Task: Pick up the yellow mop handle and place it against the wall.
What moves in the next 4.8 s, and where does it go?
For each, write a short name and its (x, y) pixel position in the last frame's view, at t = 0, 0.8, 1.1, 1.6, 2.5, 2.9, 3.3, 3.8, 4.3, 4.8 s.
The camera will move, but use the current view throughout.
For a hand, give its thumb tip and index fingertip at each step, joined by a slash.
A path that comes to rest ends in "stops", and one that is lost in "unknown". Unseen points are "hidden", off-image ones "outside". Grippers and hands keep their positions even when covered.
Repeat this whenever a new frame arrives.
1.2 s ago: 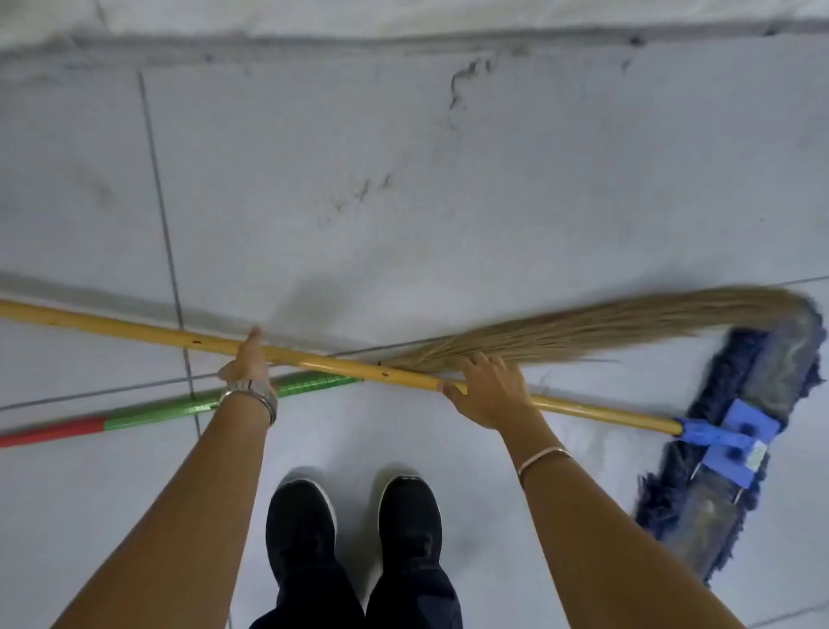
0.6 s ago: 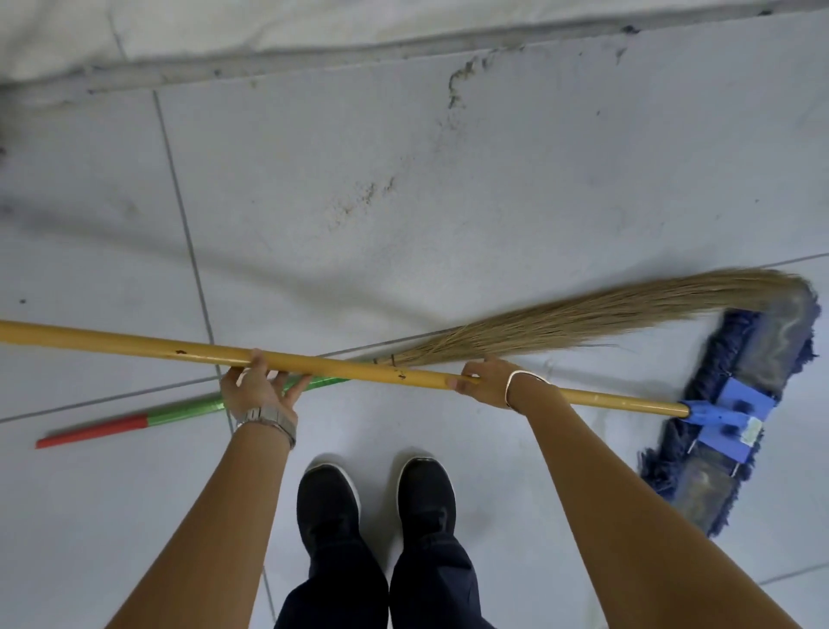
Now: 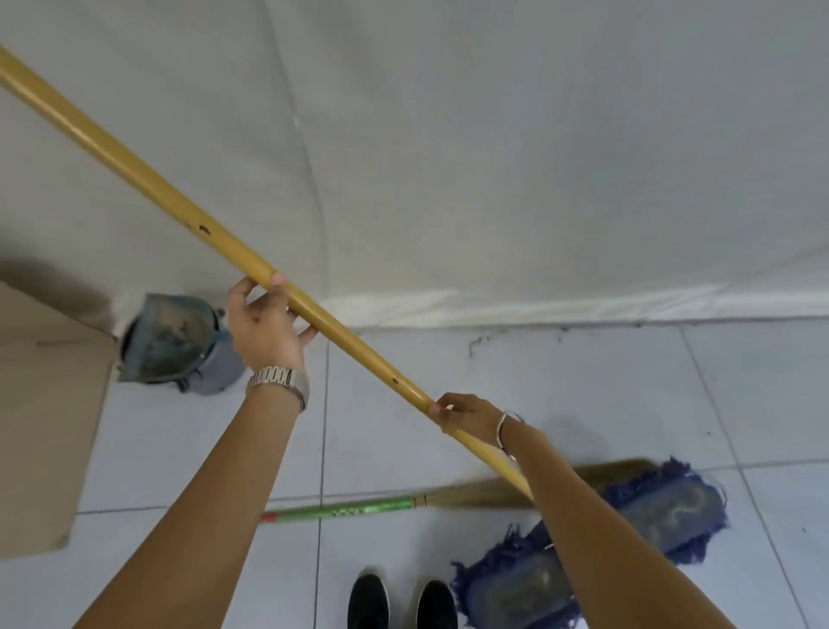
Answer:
yellow-handled blue dust mop: (343, 337) outside outside outside outside outside outside outside outside outside

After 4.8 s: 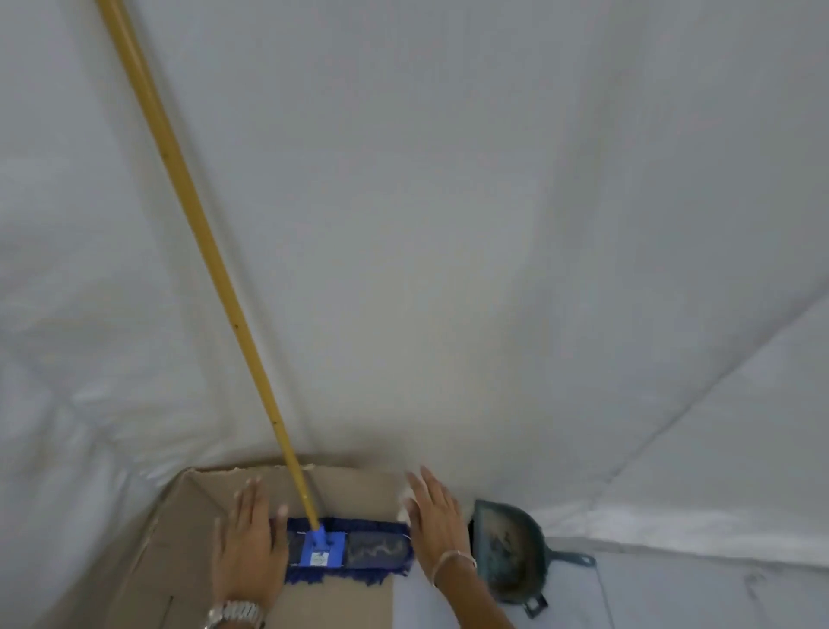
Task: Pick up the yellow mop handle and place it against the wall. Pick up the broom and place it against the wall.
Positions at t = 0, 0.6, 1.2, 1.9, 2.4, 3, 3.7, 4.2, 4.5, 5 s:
straw broom with red and green handle: hidden outside outside outside outside outside outside outside outside (187, 557)
left hand: (283, 501)/(261, 487) outside/(594, 598) outside outside outside (690, 627)/(682, 622) outside outside/(745, 531) (314, 534)/(226, 412) (74, 367)/(25, 302)
right hand: (413, 498)/(411, 468) outside outside outside outside outside outside outside outside (203, 511)/(197, 490)

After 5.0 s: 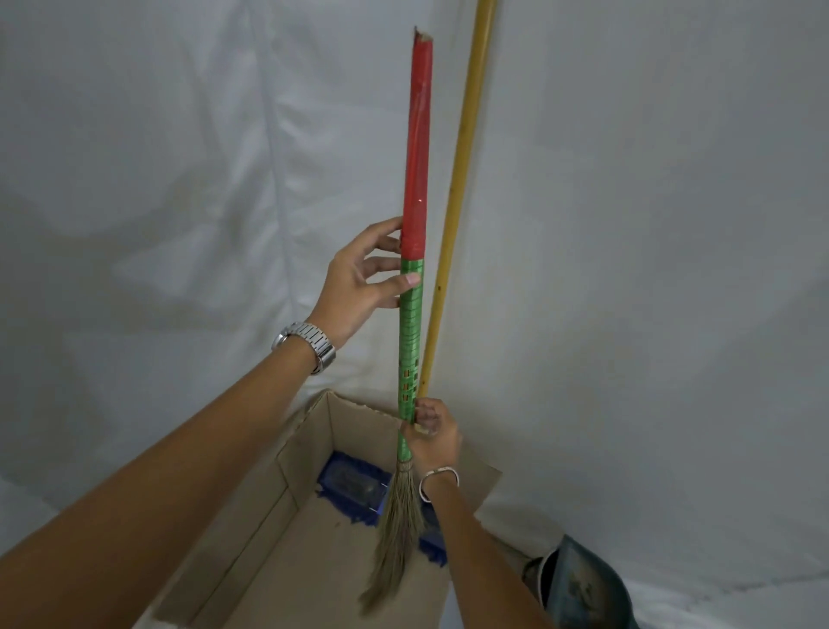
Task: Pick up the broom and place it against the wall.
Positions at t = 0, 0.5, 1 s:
straw broom with red and green handle: (405, 454) (291, 341) (283, 318)
left hand: (416, 276)/(407, 217) (323, 267)/(322, 231) (293, 274)/(275, 240)
right hand: (401, 425)/(411, 405) (327, 377)/(330, 361) (309, 362)/(312, 350)

